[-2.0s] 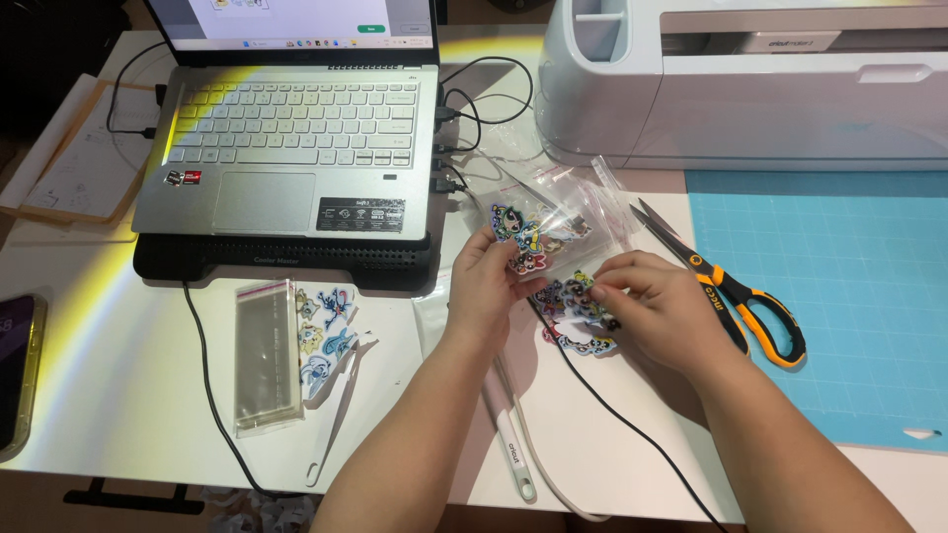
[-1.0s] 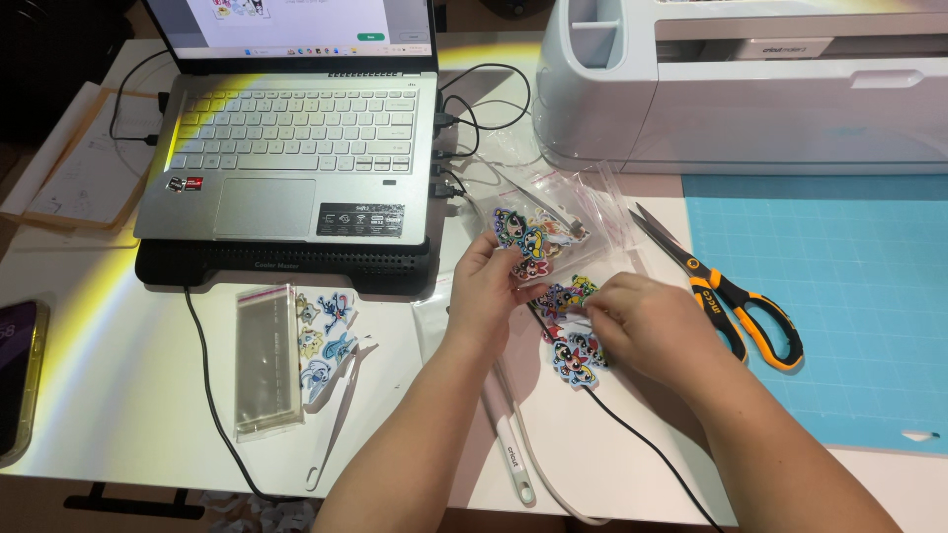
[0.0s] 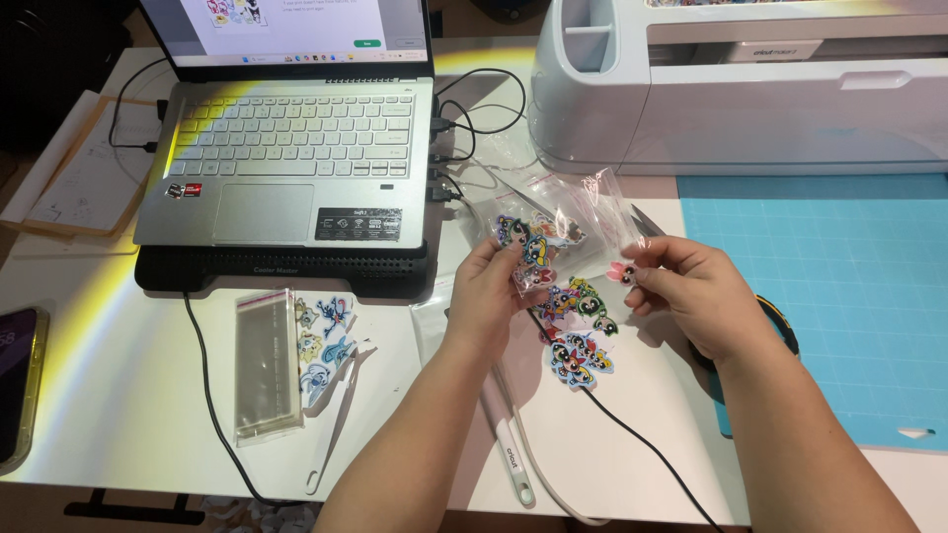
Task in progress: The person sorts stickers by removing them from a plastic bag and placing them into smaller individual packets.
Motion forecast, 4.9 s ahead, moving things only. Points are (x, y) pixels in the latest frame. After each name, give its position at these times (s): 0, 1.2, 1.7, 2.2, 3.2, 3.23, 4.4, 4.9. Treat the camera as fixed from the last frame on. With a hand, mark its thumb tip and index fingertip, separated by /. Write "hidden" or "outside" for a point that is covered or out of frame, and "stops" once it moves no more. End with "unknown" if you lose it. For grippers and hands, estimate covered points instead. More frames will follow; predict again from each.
clear plastic packet with cartoon stickers: (563, 237) (588, 256) (593, 271) (595, 274) (615, 295) (615, 295) (615, 299) (570, 238)
pink red-bow girl sticker: (624, 272) (650, 256) (613, 283) (667, 260) (606, 304) (608, 307) (593, 320) (547, 276)
left hand: (518, 245)/(526, 246) (549, 266)/(551, 252) (557, 273)/(559, 256) (557, 275)/(562, 262) (575, 290)/(577, 257) (575, 291)/(577, 257) (580, 295)/(585, 261) (536, 255)/(537, 238)
right hand: (640, 277)/(625, 257) (663, 245)/(670, 247) (631, 289)/(632, 282) (687, 254)/(687, 260) (621, 305)/(614, 306) (621, 309)/(615, 309) (616, 321)/(609, 304) (618, 316)/(613, 293)

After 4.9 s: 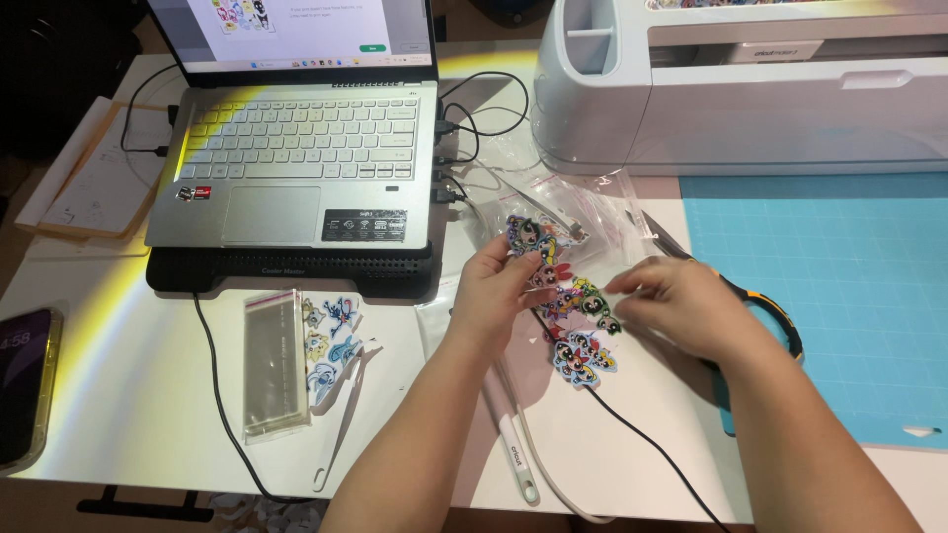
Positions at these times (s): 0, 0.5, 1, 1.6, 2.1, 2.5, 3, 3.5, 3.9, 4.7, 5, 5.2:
clear plastic packet with cartoon stickers: (572, 237) (570, 232) (590, 259) (595, 261) (622, 289) (624, 296) (622, 301) (616, 297) (617, 297) (610, 297) (617, 301) (625, 300)
pink red-bow girl sticker: (550, 275) (553, 271) (569, 296) (571, 295) (588, 307) (605, 318) (597, 324) (588, 318) stops
green black-haired girl sticker: (609, 323) (603, 312) (647, 260) (676, 252) (626, 286) (628, 284) (618, 296) (604, 300) (608, 303) (612, 299) stops
left hand: (538, 255)/(540, 238) (528, 267)/(535, 245) (554, 269)/(560, 254) (557, 271)/(563, 252) (588, 293)/(600, 268) (591, 284)/(601, 282) (579, 272)/(594, 289) (573, 271)/(591, 282) (577, 270)/(590, 289) (568, 270)/(588, 275) (573, 269)/(596, 275) (579, 273)/(602, 282)
right hand: (620, 314)/(616, 292) (620, 330)/(620, 321) (659, 260)/(645, 246) (686, 251)/(693, 239) (639, 286)/(638, 283) (631, 279)/(638, 279) (607, 287)/(609, 290) (620, 316)/(614, 314) (619, 315)/(615, 301) (605, 315)/(599, 300) (602, 322)/(597, 310) (623, 307)/(623, 305)

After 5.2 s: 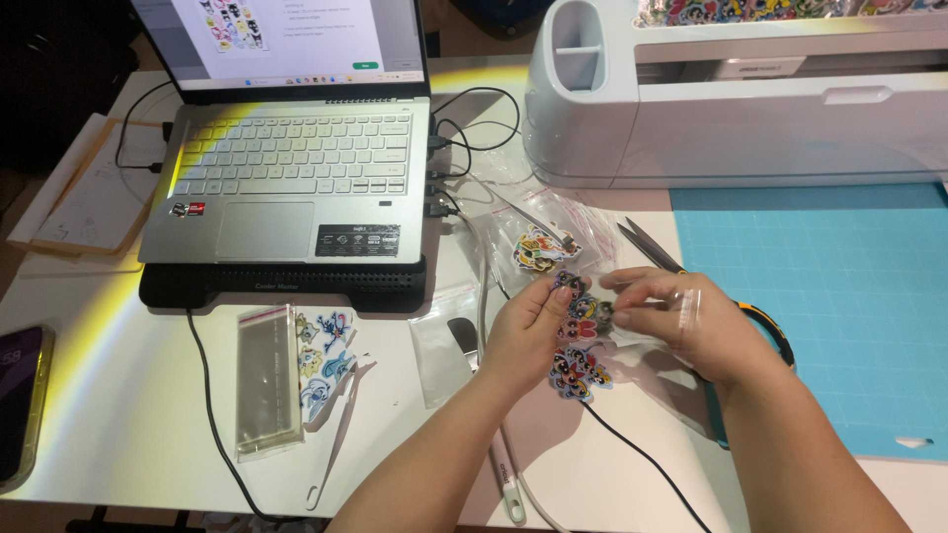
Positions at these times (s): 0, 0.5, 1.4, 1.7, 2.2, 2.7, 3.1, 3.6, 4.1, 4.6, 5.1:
clear plastic packet with cartoon stickers: (616, 314) (617, 311) (622, 312) (622, 314) (622, 316) (617, 312) (614, 311) (613, 307) (588, 285) (549, 248) (559, 248)
pink red-bow girl sticker: (582, 330) (589, 334) (591, 336) (591, 338) (593, 341) (591, 335) (589, 332) (589, 330) (565, 313) (533, 288) (539, 288)
green black-haired girl sticker: (606, 311) (614, 293) (615, 294) (613, 299) (611, 298) (604, 286) (597, 282) (591, 277) (559, 259) (517, 239) (525, 239)
left hand: (570, 287)/(593, 296) (568, 288)/(586, 303) (574, 291)/(589, 313) (573, 292)/(591, 309) (576, 300)/(591, 320) (573, 295)/(584, 312) (574, 287)/(583, 313) (568, 291)/(576, 313) (550, 273)/(566, 286) (513, 253)/(525, 254) (516, 272)/(523, 267)
right hand: (615, 321)/(615, 318) (622, 303)/(630, 298) (625, 303)/(627, 302) (625, 307)/(625, 306) (627, 306)/(625, 305) (615, 297)/(615, 288) (609, 299)/(613, 284) (620, 299)/(610, 282) (632, 283)/(622, 265) (604, 321)/(592, 293) (625, 319)/(619, 304)

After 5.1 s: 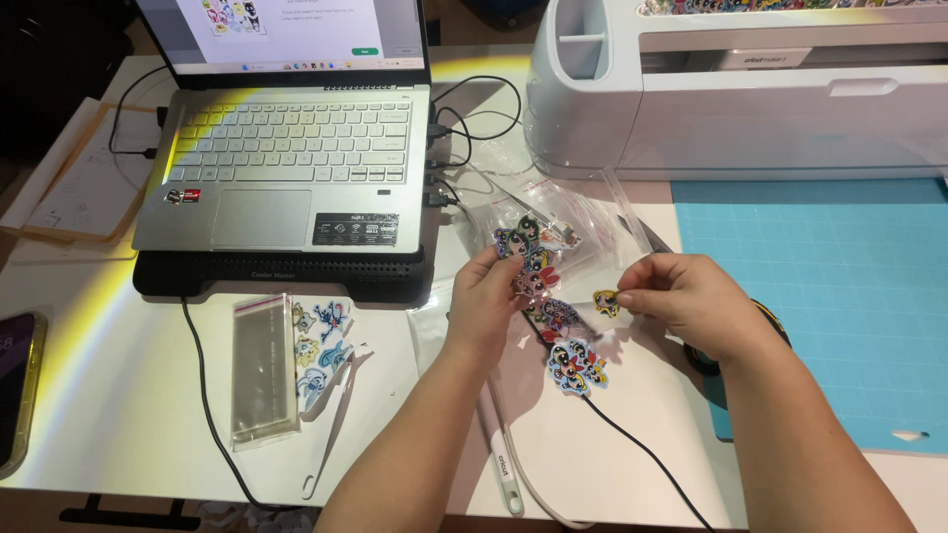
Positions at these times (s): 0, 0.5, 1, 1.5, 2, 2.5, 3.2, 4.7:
clear plastic packet with cartoon stickers: (560, 240) (568, 243) (564, 237) (568, 238) (566, 238) (586, 251) (598, 287) (600, 308)
pink red-bow girl sticker: (539, 280) (545, 283) (548, 277) (550, 278) (549, 278) (560, 292) hidden (581, 327)
green black-haired girl sticker: (526, 230) (534, 233) (533, 230) (533, 229) (532, 229) (553, 241) hidden hidden
yellow-haired girl sticker: (606, 302) (609, 312) (615, 300) (622, 288) (605, 318) (654, 256) (610, 299) (609, 318)
left hand: (516, 263)/(523, 258) (529, 262)/(541, 254) (538, 275)/(543, 249) (544, 271)/(541, 248) (546, 268)/(541, 248) (555, 280)/(557, 256) (573, 298)/(572, 267) (578, 316)/(564, 263)
right hand: (625, 311)/(619, 296) (625, 304)/(603, 293) (599, 330)/(601, 324) (632, 289)/(624, 267) (619, 319)/(615, 315) (670, 253)/(677, 236) (626, 310)/(628, 284) (615, 329)/(606, 320)

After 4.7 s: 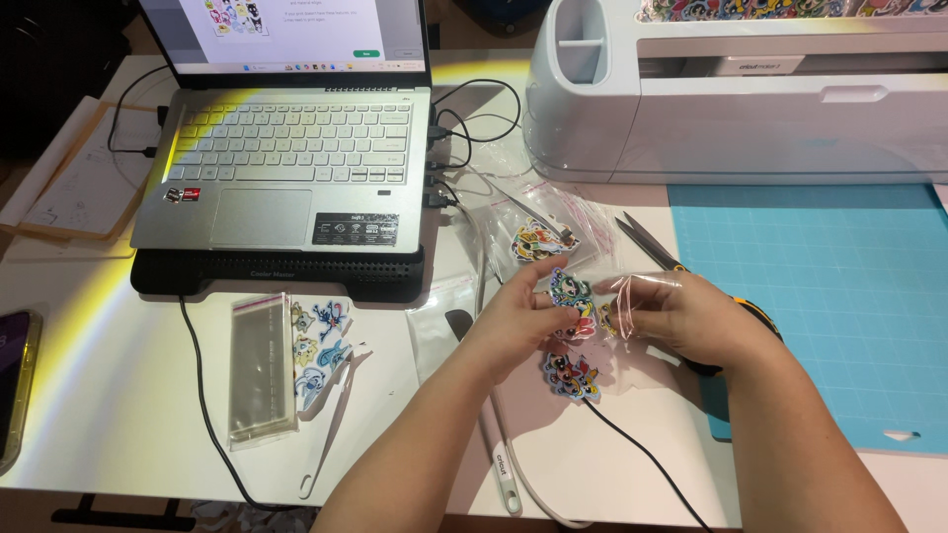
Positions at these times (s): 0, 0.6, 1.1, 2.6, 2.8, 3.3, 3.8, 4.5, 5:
clear plastic packet with cartoon stickers: (598, 308) (605, 305) (601, 306) (610, 312) (611, 313) (609, 311) (571, 260) (544, 247) (548, 239)
pink red-bow girl sticker: (579, 327) (584, 333) (574, 333) (582, 339) (584, 338) (581, 336) (547, 298) (529, 281) (533, 273)
yellow-haired girl sticker: (607, 318) (601, 309) (598, 311) (598, 311) (599, 308) (591, 307) (550, 265) (526, 248) (530, 242)
left hand: (576, 316)/(562, 263) (583, 320)/(577, 278) (582, 300)/(582, 296) (570, 300)/(580, 306) (575, 299)/(580, 302) (575, 289)/(590, 293) (530, 258)/(546, 257) (510, 251)/(517, 242) (482, 244)/(520, 241)
right hand: (612, 329)/(604, 320) (602, 309)/(612, 310) (603, 316)/(596, 313) (611, 312)/(616, 319) (615, 309)/(613, 314) (601, 306)/(601, 309) (618, 292)/(619, 278) (611, 328)/(607, 309) (551, 311)/(544, 296)

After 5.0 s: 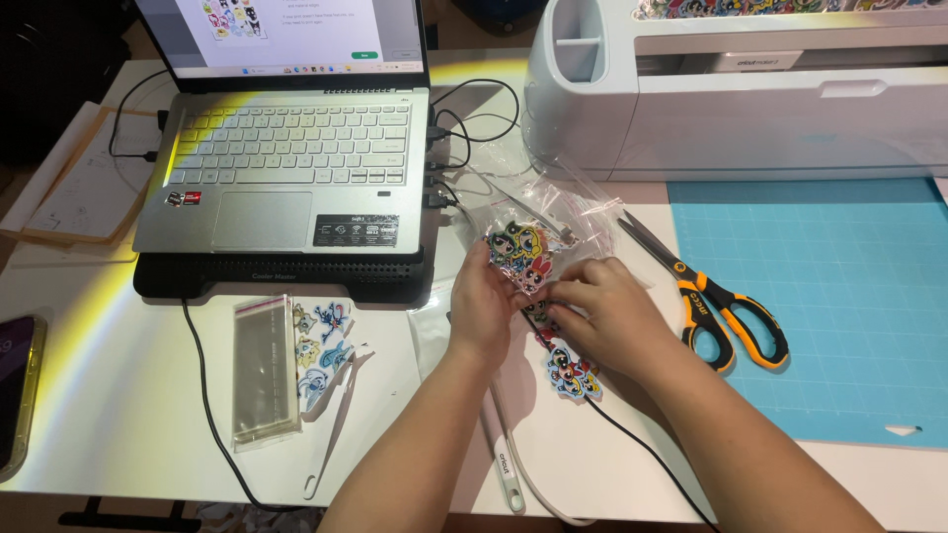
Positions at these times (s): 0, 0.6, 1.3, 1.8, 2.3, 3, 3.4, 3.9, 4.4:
clear plastic packet with cartoon stickers: (548, 237) (537, 229) (538, 230) (545, 234) (577, 253) (597, 291) (605, 291) stops
pink red-bow girl sticker: (533, 271) (530, 269) (528, 269) (533, 275) (559, 294) (573, 311) (580, 316) hidden hidden
yellow-haired girl sticker: (530, 240) (526, 239) (522, 238) (529, 242) (559, 258) (581, 282) stops
small orange and blue cartoon sticker: hidden (572, 310) (578, 320) (575, 317) (642, 252) (612, 302) (605, 305) (603, 307) (599, 311)
left hand: (482, 242)/(520, 239) (448, 238)/(517, 236) (449, 238)/(516, 238) (476, 235)/(520, 236) (557, 290)/(554, 256) (570, 305)/(568, 264) (581, 306)/(579, 272) (583, 306)/(585, 276) (578, 297)/(577, 270)
right hand: (552, 309)/(545, 294) (576, 310)/(574, 302) (602, 302)/(596, 285) (589, 325)/(583, 306) (652, 254)/(649, 244) (625, 305)/(625, 298) (614, 310)/(612, 308) (614, 310)/(613, 314) (620, 303)/(608, 313)

